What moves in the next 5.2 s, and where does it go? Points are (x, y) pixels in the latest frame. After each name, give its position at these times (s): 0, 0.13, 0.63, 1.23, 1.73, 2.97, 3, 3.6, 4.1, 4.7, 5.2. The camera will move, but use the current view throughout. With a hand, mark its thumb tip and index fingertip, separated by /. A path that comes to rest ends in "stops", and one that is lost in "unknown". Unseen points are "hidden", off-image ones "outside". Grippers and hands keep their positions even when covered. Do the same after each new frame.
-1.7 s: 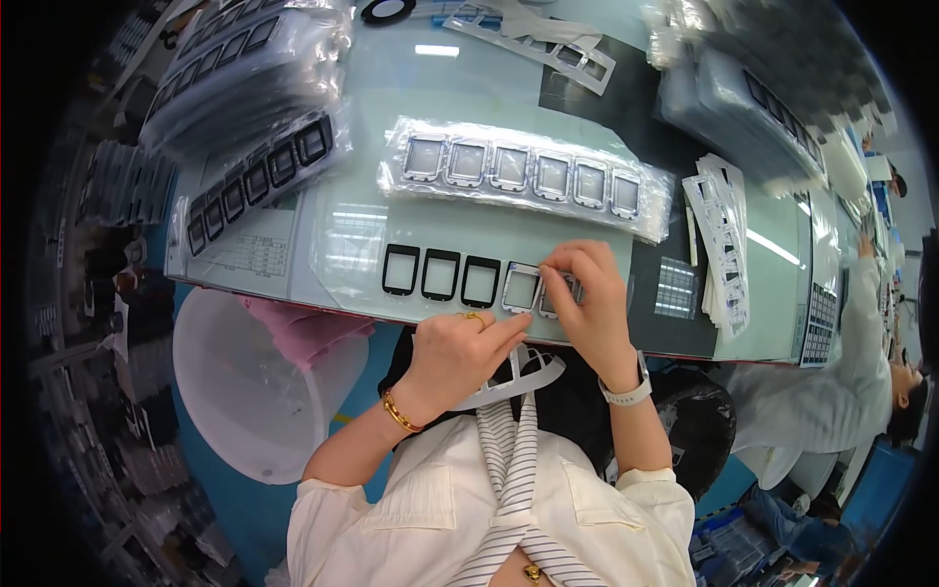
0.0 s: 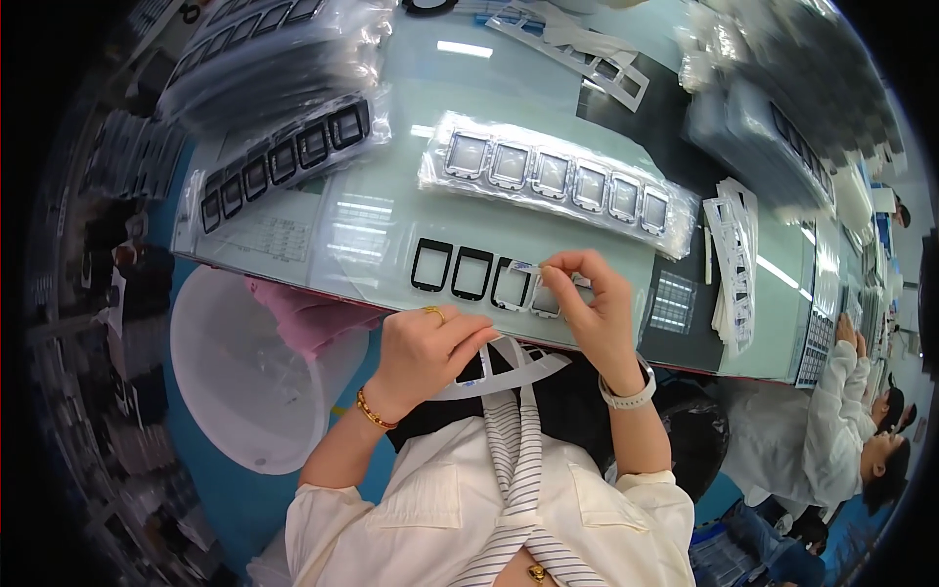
white die-cut sticker backing sheet: (502, 374) (502, 371) (500, 371) (497, 370) (504, 372) (490, 383) (491, 383) (487, 378) (472, 368) (470, 362) (469, 358)
right hand: (551, 281)/(552, 276) (541, 273)/(541, 270) (537, 275)/(539, 270) (537, 274)/(538, 268) (535, 275)/(537, 270) (552, 318)/(536, 300) (540, 332)/(527, 317) (509, 351)/(503, 340) (518, 279)/(519, 277) (504, 256)/(508, 252) (504, 256)/(509, 251)

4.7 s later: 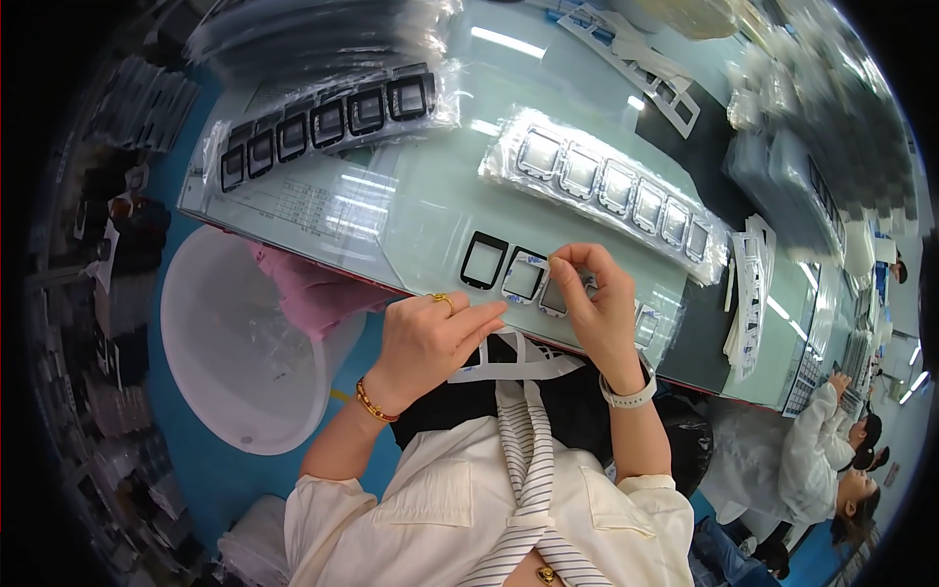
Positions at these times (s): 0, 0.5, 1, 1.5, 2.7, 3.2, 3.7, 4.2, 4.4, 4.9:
white die-cut sticker backing sheet: (508, 365) (507, 360) (508, 363) (516, 368) (517, 367) (426, 371) (442, 359) stops
right hand: (554, 262)/(557, 258) (554, 262)/(557, 257) (552, 264)/(556, 258) (554, 263)/(556, 257) (537, 344)/(529, 331) (541, 264)/(543, 260) (511, 251)/(515, 245) stops

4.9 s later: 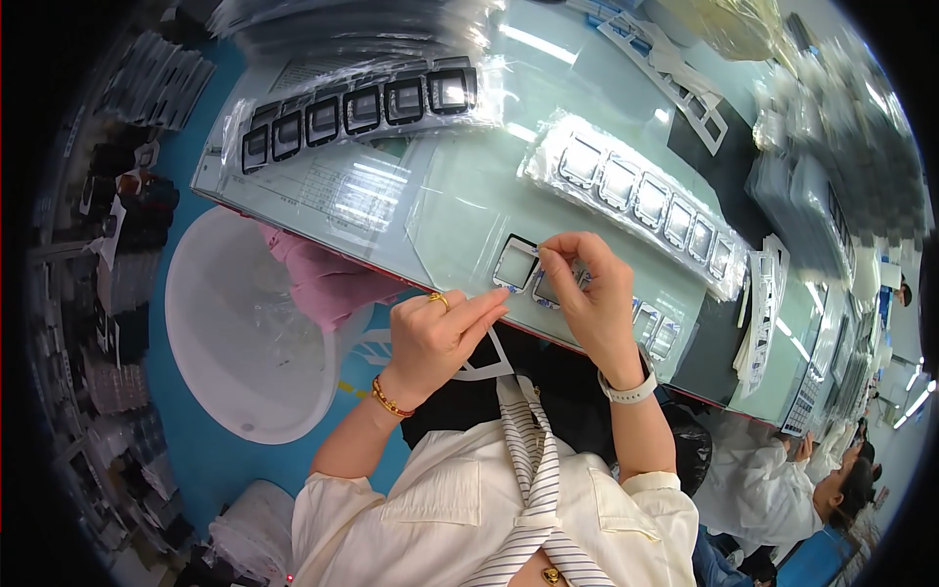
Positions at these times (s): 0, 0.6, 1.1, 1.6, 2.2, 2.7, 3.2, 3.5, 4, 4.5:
white die-cut sticker backing sheet: (467, 361) (475, 369) (476, 369) (478, 368) (536, 411) (665, 476) hidden hidden hidden hidden
clear protective film: hidden hidden hidden hidden hidden hidden hidden (227, 190) (244, 208) (593, 331)
left hand: (494, 310)/(501, 291) (511, 312)/(517, 299) (512, 310)/(515, 298) (508, 307)/(514, 297) (538, 346)/(542, 317) (496, 260)/(508, 240) (235, 192)/(234, 180) (239, 188)/(237, 188) (257, 183)/(249, 190) (552, 317)/(547, 322)
right hand: (545, 256)/(550, 249) (547, 253)/(551, 247) (546, 253)/(547, 243) (566, 281)/(545, 254) (549, 396)/(538, 359) (712, 447)/(713, 452) (687, 450)/(699, 441) (720, 443)/(723, 427) (732, 418)/(743, 385) (626, 323)/(639, 301)

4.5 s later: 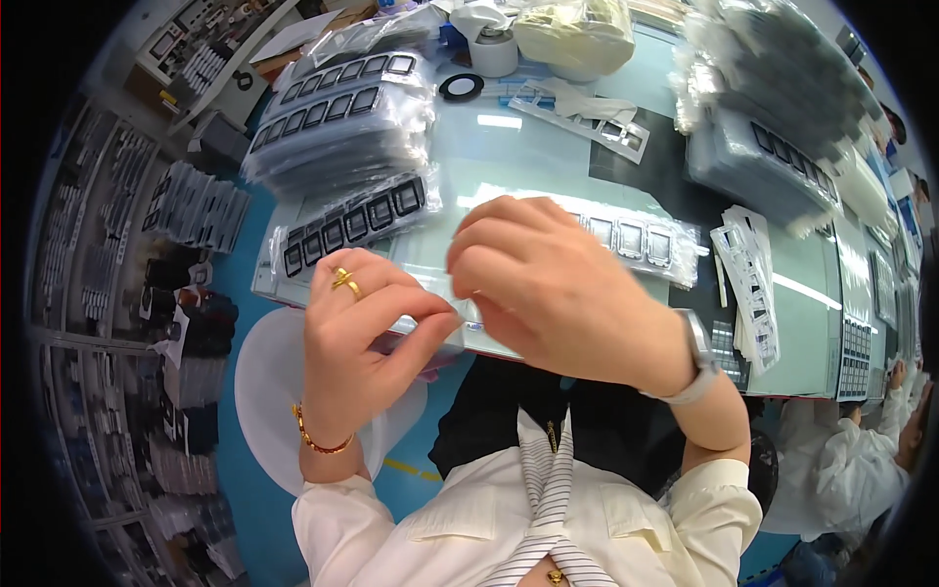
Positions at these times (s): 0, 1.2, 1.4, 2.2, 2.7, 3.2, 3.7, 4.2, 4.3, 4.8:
white adhesive frame sticker: (576, 327) (576, 327) (576, 326) (577, 319) (598, 234) stops
white adhesive frame sticker: (511, 315) (511, 315) (511, 313) (512, 305) (532, 225) stops
white adhesive frame sticker: (478, 308) (478, 308) (478, 308) (479, 302) (499, 220) stops
clear strip of six phone lenses: (559, 325) (559, 325) (559, 325) (560, 315) (582, 231) stops
clear protective film: (462, 313) (560, 316) (559, 324) (559, 316) (582, 231) (579, 233) hidden hidden hidden hidden
clear strip of six black phone lenses: (345, 229) (345, 229) (345, 229) (345, 229) (345, 229) (345, 229) (342, 238) (528, 316) (545, 317) (545, 315)
left hand: (437, 310)/(432, 313) (471, 320)/(480, 305) (544, 334)/(555, 297) (469, 317)/(447, 250) (480, 213)/(464, 178) (451, 211)/(435, 186) (403, 238)/(385, 199) (589, 359)/(596, 313) (616, 376)/(628, 321) (484, 333)/(458, 281)
right hand: (495, 305)/(467, 281) (668, 313)/(652, 293) (570, 337)/(572, 291) (669, 333)/(677, 340) (677, 243)/(683, 258) (703, 243)/(704, 250) (655, 330)/(656, 336) (627, 347)/(633, 345) (636, 337)/(647, 343) (651, 341)/(660, 356)

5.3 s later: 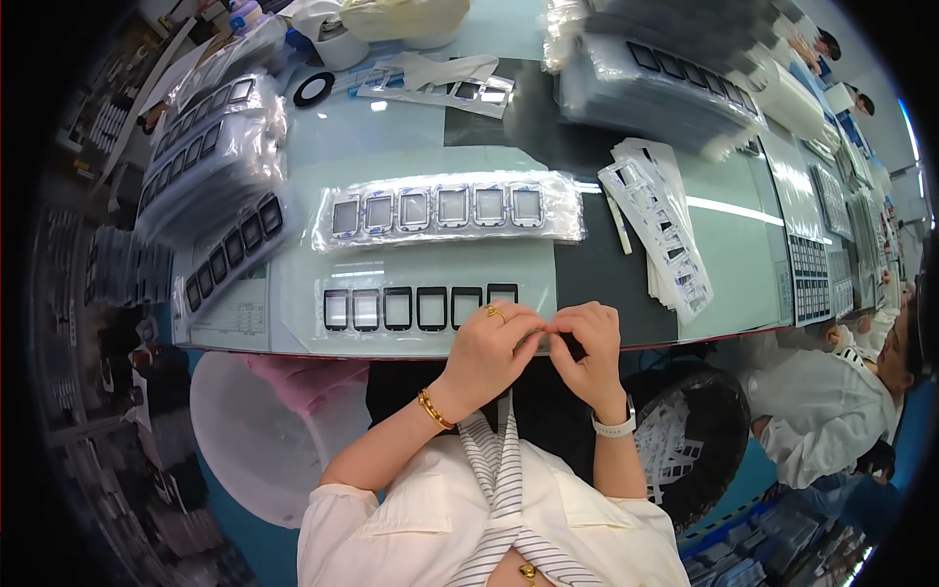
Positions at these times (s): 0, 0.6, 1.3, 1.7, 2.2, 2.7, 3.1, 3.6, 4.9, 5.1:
left hand: (532, 337)/(537, 324) (530, 338)/(532, 331) (532, 334)/(533, 329) (534, 333)/(533, 327) (532, 337)/(536, 329) (531, 336)/(537, 327) (530, 337)/(535, 330) (529, 338)/(535, 331) (504, 302)/(507, 302) (514, 313)/(517, 310)

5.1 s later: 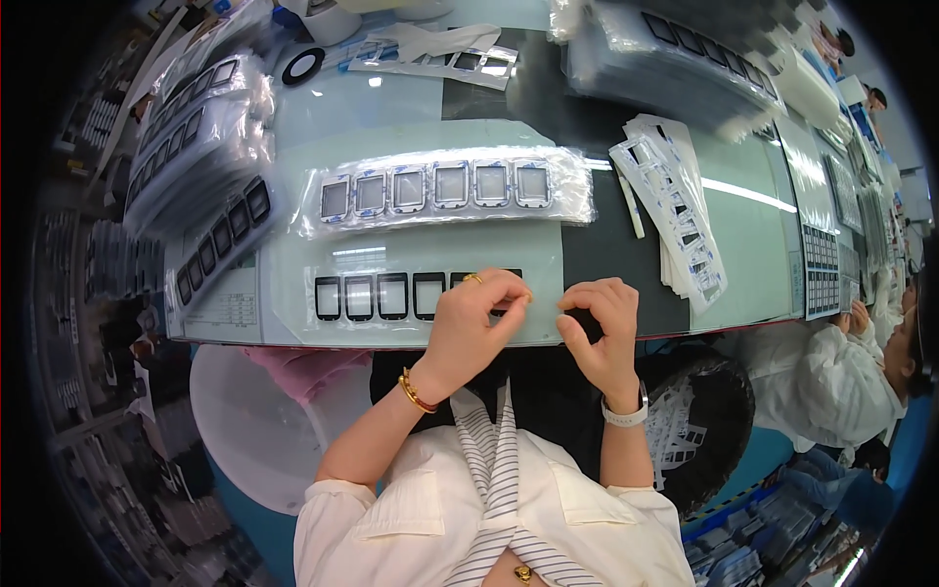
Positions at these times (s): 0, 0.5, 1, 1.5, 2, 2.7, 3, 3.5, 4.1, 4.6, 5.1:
clear protective film: (487, 295) (473, 290) (450, 275) (194, 324) (181, 328) hidden hidden hidden hidden hidden hidden
white die-cut sticker backing sheet: (673, 216) (673, 216) (673, 216) (673, 216) (673, 216) (637, 209) (435, 364) (420, 385) (437, 399) (479, 391) (483, 389)
white adhesive frame sticker: hidden hidden hidden hidden hidden hidden hidden hidden (510, 439) (521, 294) (520, 295)
left hand: (518, 300)/(522, 297) (499, 280)/(503, 284) (489, 262)/(483, 261) (190, 323)/(192, 312) (174, 338)/(174, 327) (217, 289)/(204, 251) (461, 353)/(465, 295) (453, 369)/(457, 316) (443, 341)/(440, 345) (504, 351)/(507, 332) (504, 349)/(507, 329)
right hand: (565, 319)/(573, 313) (569, 307)/(576, 299) (559, 286)/(579, 293) (565, 286)/(593, 301) (605, 285)/(616, 276) (713, 279)/(708, 264) (468, 411)/(449, 396) (493, 341)/(483, 324) (522, 419)/(531, 420) (544, 275)/(547, 273) (540, 275)/(542, 272)

